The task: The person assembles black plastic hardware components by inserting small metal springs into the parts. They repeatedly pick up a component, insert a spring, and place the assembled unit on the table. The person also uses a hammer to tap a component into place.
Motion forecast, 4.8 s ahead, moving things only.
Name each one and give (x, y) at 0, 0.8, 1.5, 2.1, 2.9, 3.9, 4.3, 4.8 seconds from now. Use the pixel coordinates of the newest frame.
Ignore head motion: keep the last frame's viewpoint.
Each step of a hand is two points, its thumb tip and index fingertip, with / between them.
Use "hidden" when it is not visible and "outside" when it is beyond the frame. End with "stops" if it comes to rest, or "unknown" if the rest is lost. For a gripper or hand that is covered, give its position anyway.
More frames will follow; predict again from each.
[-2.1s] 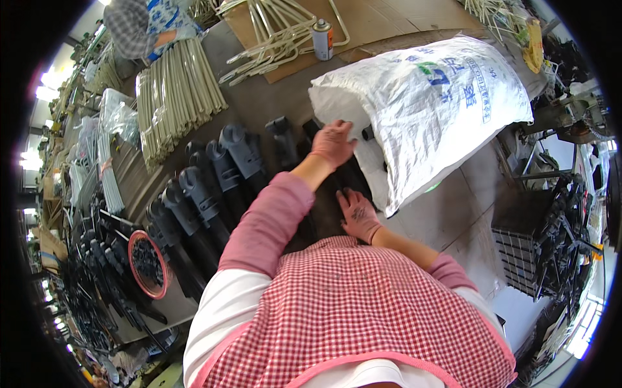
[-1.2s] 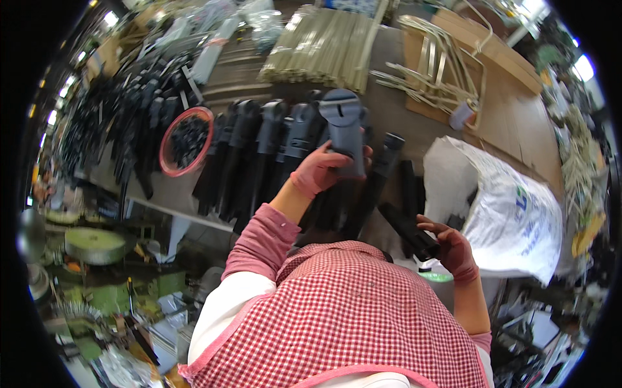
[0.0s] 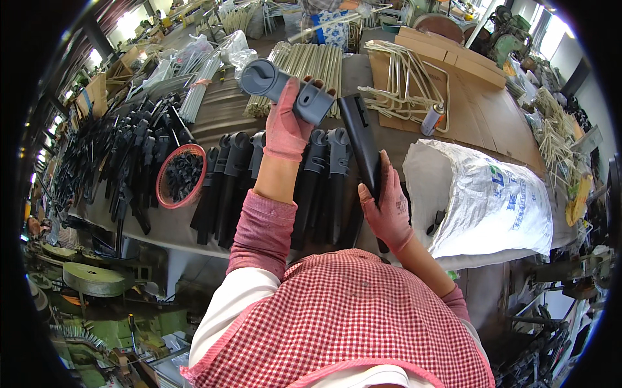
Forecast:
grey plastic hinge joint: (287, 90) (338, 134) (339, 149) stops
black slotted tube: (367, 163) (335, 200) stops
grey plastic hinge joint: hidden hidden hidden (343, 125) (277, 154) (305, 87) (343, 96) (366, 85)
black slotted tube: (393, 198) (393, 198) (393, 198) (388, 208) (321, 231) (346, 184) (355, 190) (362, 181)
left hand: (287, 81)/(300, 81) (337, 150)/(333, 143) (424, 238)/(431, 223) (345, 137)/(362, 131) (289, 162)/(290, 153) (316, 86)/(329, 86) (348, 97)/(361, 103) (369, 90)/(380, 99)
right hand: (360, 188)/(385, 151) (353, 211)/(369, 191) (376, 250)/(383, 241) (383, 212)/(393, 194) (336, 207)/(348, 195) (331, 168)/(335, 152) (343, 205)/(355, 184) (348, 197)/(360, 178)

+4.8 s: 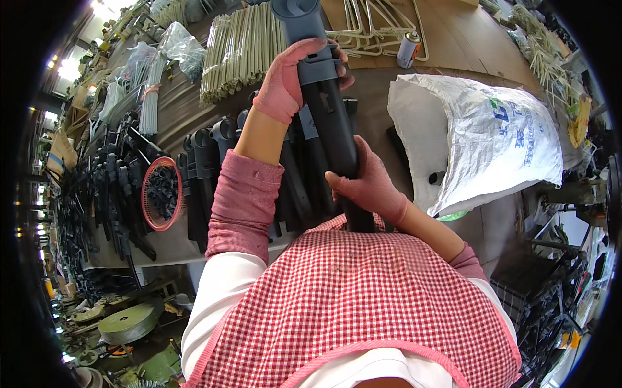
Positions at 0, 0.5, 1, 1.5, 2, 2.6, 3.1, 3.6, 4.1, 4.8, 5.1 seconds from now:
grey plastic hinge joint: (308, 37) (295, 97) (293, 106) (141, 161) (263, 196) (289, 216) (357, 255) (368, 259) (367, 253) (341, 257) (337, 253)
black slotted tube: (340, 150) (339, 180) (342, 165) (273, 132) (201, 135) (267, 125) (370, 212) (373, 217) (369, 213) (361, 209) (359, 208)
copper hammer with wooden handle: hidden hidden hidden hidden hidden hidden (423, 207) (426, 178) (419, 196) (395, 174) (391, 173)
left hand: (315, 41)/(333, 47) (305, 98)/(318, 102) (262, 99)/(279, 100) (118, 156)/(128, 145) (226, 186)/(223, 174) (269, 217)/(262, 199) (363, 269)/(355, 255) (378, 276)/(368, 259) (379, 269)/(364, 254) (349, 269)/(352, 258) (347, 268)/(353, 255)
right hand: (326, 177)/(336, 148) (326, 187)/(332, 170) (325, 189)/(331, 171) (254, 153)/(262, 143) (257, 117)/(258, 108) outside/(274, 0) (420, 198)/(418, 203) (423, 185)/(418, 202) (421, 188)/(417, 205) (397, 180)/(398, 189) (386, 178)/(393, 177)

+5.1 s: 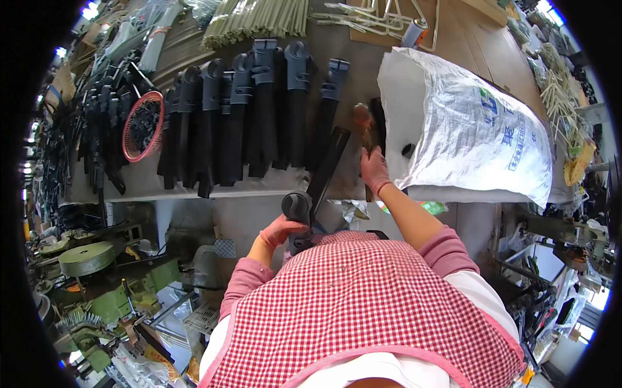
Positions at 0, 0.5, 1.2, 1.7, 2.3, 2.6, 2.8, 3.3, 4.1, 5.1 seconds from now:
grey plastic hinge joint: (298, 217) (208, 106) (225, 28) (255, 68) (259, 38) (303, 47) (349, 66) stops
black slotted tube: (327, 170) (328, 106) (295, 136) (294, 147) (308, 99) (319, 121) (328, 115) stops
grey plastic hinge joint: hidden hidden hidden hidden hidden hidden hidden hidden (326, 140) (265, 59)
black slotted tube: (378, 121) (378, 121) (378, 121) (378, 121) (378, 121) (378, 121) (378, 121) (378, 121) (380, 139) (387, 102)
copper hammer with wooden handle: (367, 144) (363, 138) (355, 130) stops
left hand: (301, 227)/(310, 216) (183, 111)/(205, 99) (212, 34)/(223, 18) (247, 56)/(268, 61) (248, 17)/(265, 15) (299, 30)/(311, 33) (312, 60)/(307, 46) (375, 122)/(387, 112) (324, 130)/(346, 125) (265, 55)/(281, 45)
right hand: (361, 147)/(369, 149) (308, 135)/(310, 131) (288, 191)/(292, 173) (283, 171)/(289, 157) (296, 121)/(304, 115) (301, 119)/(309, 115) (339, 116)/(343, 117) (417, 171)/(423, 167) (379, 170)/(387, 160) (386, 128)/(381, 129)

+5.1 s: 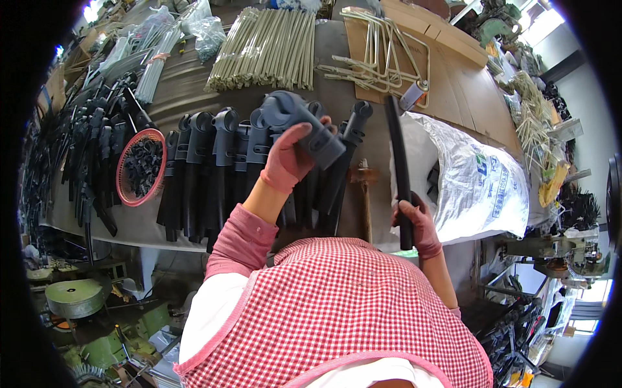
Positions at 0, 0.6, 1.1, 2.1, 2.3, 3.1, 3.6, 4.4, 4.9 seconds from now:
grey plastic hinge joint: (303, 129) (261, 97) (249, 88) (274, 158) (338, 225) (343, 281) (343, 280) (334, 283) (292, 256)
black slotted tube: (400, 173) (375, 171) (345, 172) (384, 189) (358, 169) (337, 241) (337, 236) (341, 227) (361, 223)
copper hammer with wooden handle: (365, 199) (365, 199) (365, 199) (365, 199) (370, 205) (391, 234) (414, 214) (392, 211) (386, 204)
left hand: (305, 126)/(318, 116) (260, 87)/(268, 78) (251, 75)/(257, 63) (279, 155)/(295, 149) (344, 243)/(344, 231) (342, 296)/(332, 285) (342, 294)/(333, 283) (342, 296)/(336, 281) (297, 251)/(313, 239)
right hand: (407, 203)/(397, 199) (416, 214)/(363, 213) (374, 228)/(341, 220) (378, 190)/(369, 194) (358, 197)/(361, 194) (401, 247)/(402, 253) (411, 246)/(406, 254) (385, 231)/(392, 224) (381, 253)/(373, 242)

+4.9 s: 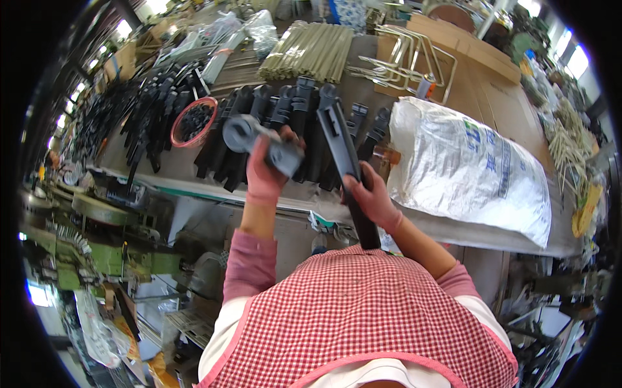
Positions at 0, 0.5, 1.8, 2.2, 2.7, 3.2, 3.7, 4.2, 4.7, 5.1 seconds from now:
grey plastic hinge joint: (262, 144) (297, 83) hidden hidden hidden hidden hidden hidden hidden hidden
black slotted tube: (348, 173) (339, 185) hidden hidden hidden hidden hidden hidden hidden hidden
pile of black tubes with grey joints: (151, 107) (151, 107) (151, 107) (151, 107) (151, 107) (151, 107) (143, 120) (153, 113) stops
curved black tube with grey joint: hidden hidden (134, 168) (134, 168) (134, 168) (134, 168) (128, 151) (124, 138) (116, 149) (113, 159)
left hand: (266, 139)/(282, 138) (304, 87)/(314, 79) (226, 273)/(229, 274) (189, 231)/(191, 232) (175, 185)/(167, 191) (149, 178)/(140, 176) (145, 172)/(135, 168) (137, 150)/(129, 143) (144, 152)/(134, 153) (124, 154)/(114, 161)
right hand: (346, 176)/(344, 172) (335, 198)/(337, 191) (279, 201)/(276, 190) (204, 144)/(206, 135) (199, 148)/(203, 138) (174, 131)/(184, 136) (166, 118)/(172, 122) (163, 111)/(165, 114) (174, 120)/(182, 113) (159, 144)/(155, 137)

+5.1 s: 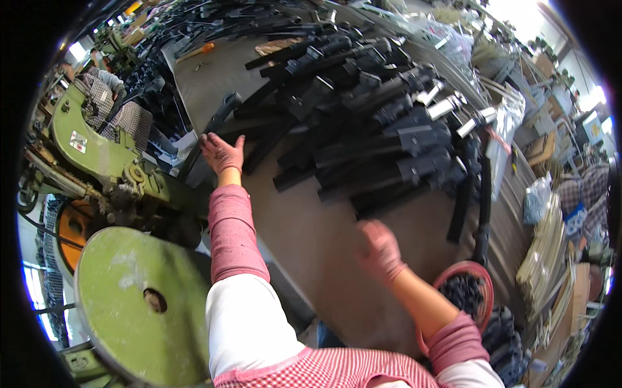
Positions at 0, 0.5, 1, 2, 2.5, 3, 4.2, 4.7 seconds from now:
curved black tube with grey joint: (209, 131) (208, 126) (242, 65) hidden hidden hidden hidden hidden
left hand: (242, 137)/(209, 132) (214, 129)/(200, 125) (228, 101)/(216, 104) (447, 305)/(452, 294) (437, 316)/(434, 312) (443, 316)/(443, 311) (429, 323)/(430, 311) (439, 309)/(439, 299)
right hand: (361, 246)/(363, 225) (324, 256)/(324, 227) (322, 254)/(323, 226) (430, 332)/(440, 325) (417, 322)/(417, 312) (455, 317)/(459, 313) (446, 323)/(447, 317) (413, 325)/(413, 307)

